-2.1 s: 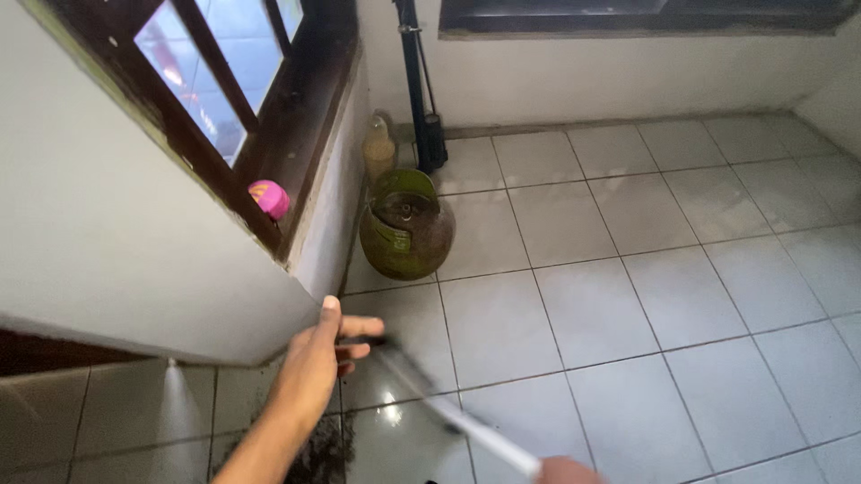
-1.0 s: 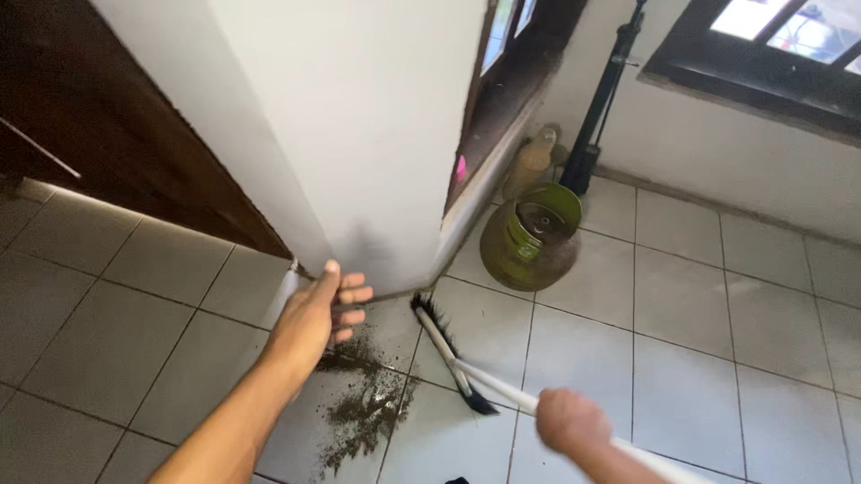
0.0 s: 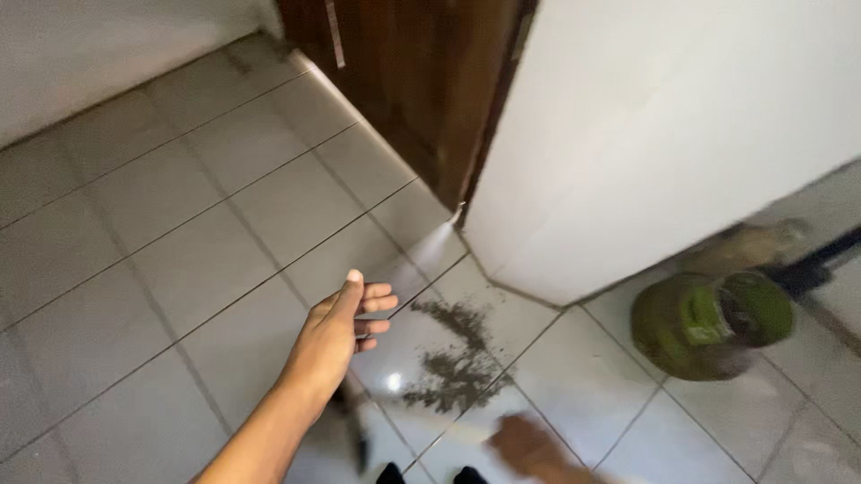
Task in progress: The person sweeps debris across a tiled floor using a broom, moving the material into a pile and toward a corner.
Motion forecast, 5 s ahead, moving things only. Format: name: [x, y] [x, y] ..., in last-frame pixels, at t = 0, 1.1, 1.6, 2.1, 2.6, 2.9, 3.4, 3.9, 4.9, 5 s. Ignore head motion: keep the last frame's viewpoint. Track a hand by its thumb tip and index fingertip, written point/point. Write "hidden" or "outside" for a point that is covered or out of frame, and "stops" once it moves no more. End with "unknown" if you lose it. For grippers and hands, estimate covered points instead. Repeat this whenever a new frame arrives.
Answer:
white-handled broom with black bristles: [424, 423] [528, 324] [428, 445] [525, 298] [477, 370] [527, 283] [353, 376] [476, 279] [438, 297] [420, 296]
left hand: [351, 276]/[388, 294] [317, 417]/[364, 404] [322, 428]/[368, 401] [349, 389]/[388, 372] [324, 351]/[368, 335] [292, 335]/[342, 325] [223, 273]/[284, 273] [250, 189]/[300, 205] [362, 142]/[395, 177] [367, 143]/[399, 177]
right hand: [497, 437]/[518, 438] [606, 331]/[624, 332] [516, 429]/[532, 428] [603, 290]/[622, 292] [555, 355]/[572, 355] [612, 288]/[634, 290] [433, 365]/[451, 365] [562, 279]/[579, 289] [506, 359]/[522, 382] [481, 358]/[497, 380]

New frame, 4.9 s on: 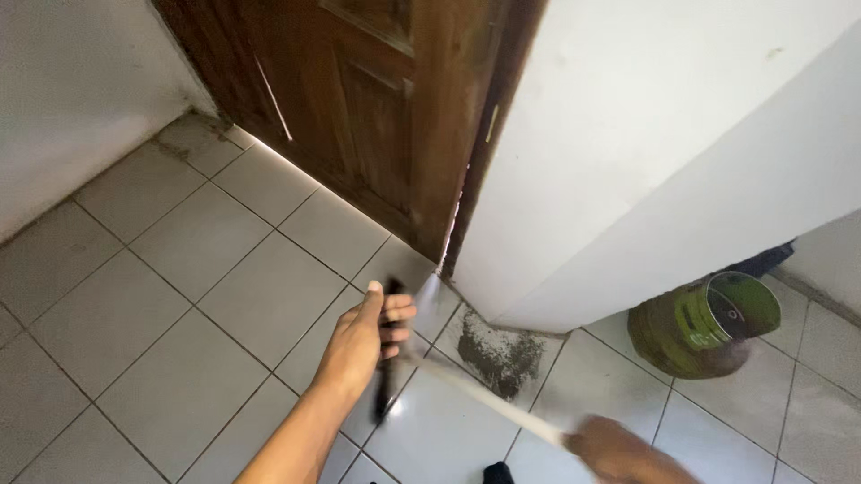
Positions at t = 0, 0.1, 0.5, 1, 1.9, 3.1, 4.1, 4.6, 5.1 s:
white-handled broom with black bristles: [464, 384] [444, 387] [536, 397] [504, 381] [606, 417] outside outside outside outside
left hand: [374, 283]/[412, 303] [380, 284]/[416, 303] [392, 282]/[426, 295] [343, 292]/[386, 302] [491, 289]/[513, 315] [614, 292]/[616, 333] [675, 326]/[654, 370] [703, 365]/[668, 405] [650, 375]/[618, 417]
right hand: [553, 446]/[574, 465] [526, 447]/[546, 466] [630, 442]/[657, 463] [567, 391]/[578, 391] [711, 480]/[717, 476] outside outside outside outside

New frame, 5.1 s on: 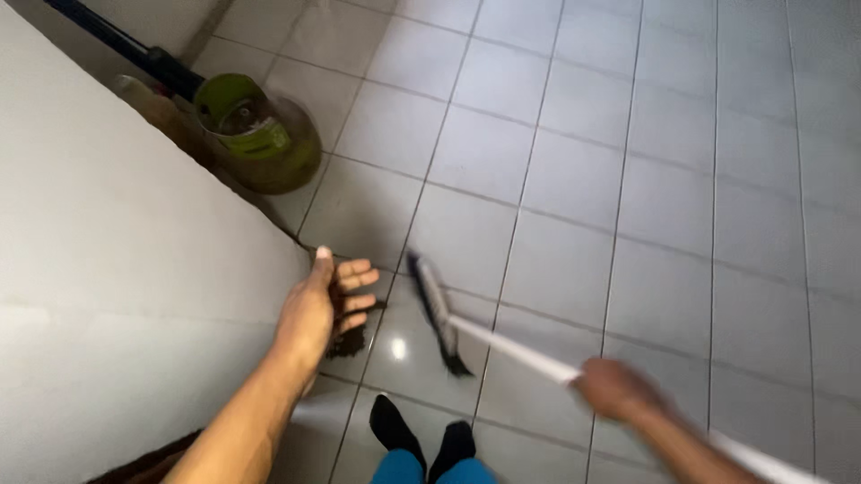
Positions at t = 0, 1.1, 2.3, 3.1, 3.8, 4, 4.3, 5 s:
white-handled broom with black bristles: [504, 344] [509, 409] [379, 374] [386, 375] [391, 399] [398, 420] [395, 384] [468, 385]
left hand: [320, 250]/[370, 265] [335, 276]/[378, 300] [259, 299]/[313, 316] [262, 308]/[316, 325] [210, 349]/[273, 356] [229, 353]/[289, 361] [245, 346]/[302, 355] [271, 323]/[327, 333]
right hand: [570, 382]/[583, 388] outside [430, 427]/[443, 443] [441, 427]/[454, 438] [462, 453]/[474, 464] [465, 468]/[479, 479] [467, 436]/[477, 455] [529, 433]/[530, 434]

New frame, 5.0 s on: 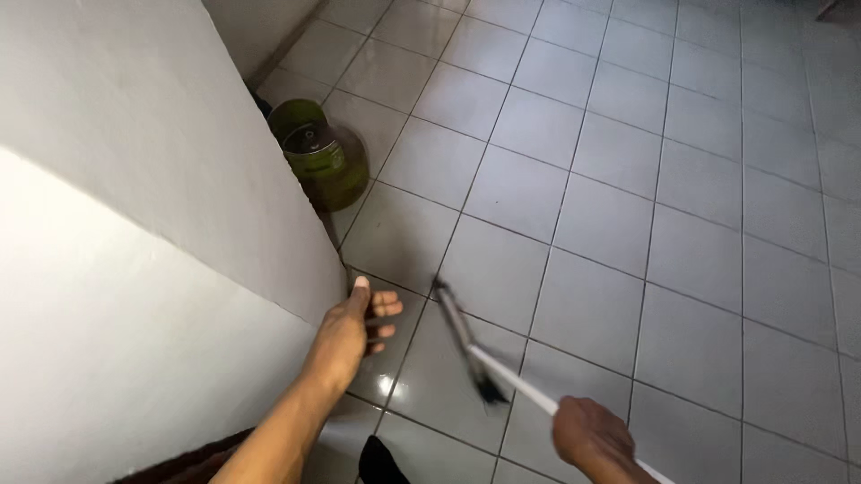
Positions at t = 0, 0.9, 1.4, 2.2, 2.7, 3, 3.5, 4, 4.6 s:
white-handled broom with black bristles: [509, 375] [497, 310] [482, 243] [479, 277] [482, 274] [476, 280] [484, 307] [491, 252] [479, 456]
left hand: [358, 279]/[396, 299] [360, 235]/[396, 255] [327, 238]/[370, 253] [330, 239]/[374, 249] [320, 256]/[369, 262] [308, 266]/[357, 272] [298, 296]/[349, 293] [314, 364]/[360, 336] outside
right hand: [570, 419]/[570, 425] [556, 327]/[555, 332] [528, 254]/[531, 253] [537, 280]/[539, 278] [536, 276]/[538, 278] [535, 275]/[550, 273] [549, 298]/[564, 294] [546, 217]/[565, 206] [511, 400]/[509, 378]

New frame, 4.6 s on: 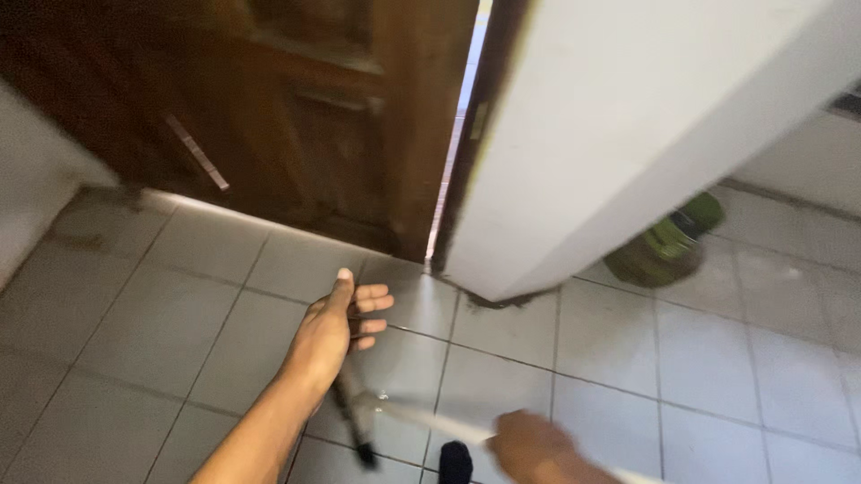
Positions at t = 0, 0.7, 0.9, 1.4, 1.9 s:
white-handled broom with black bristles: [430, 419] [489, 341] [441, 361] [440, 324] [422, 276]
left hand: [341, 273]/[385, 292] [273, 305]/[327, 311] [288, 284]/[341, 293] [286, 262]/[344, 270] [248, 254]/[313, 258]
right hand: [492, 445]/[510, 443] [559, 357]/[581, 361] [518, 364]/[540, 363] [480, 306]/[486, 301] [435, 234]/[441, 238]

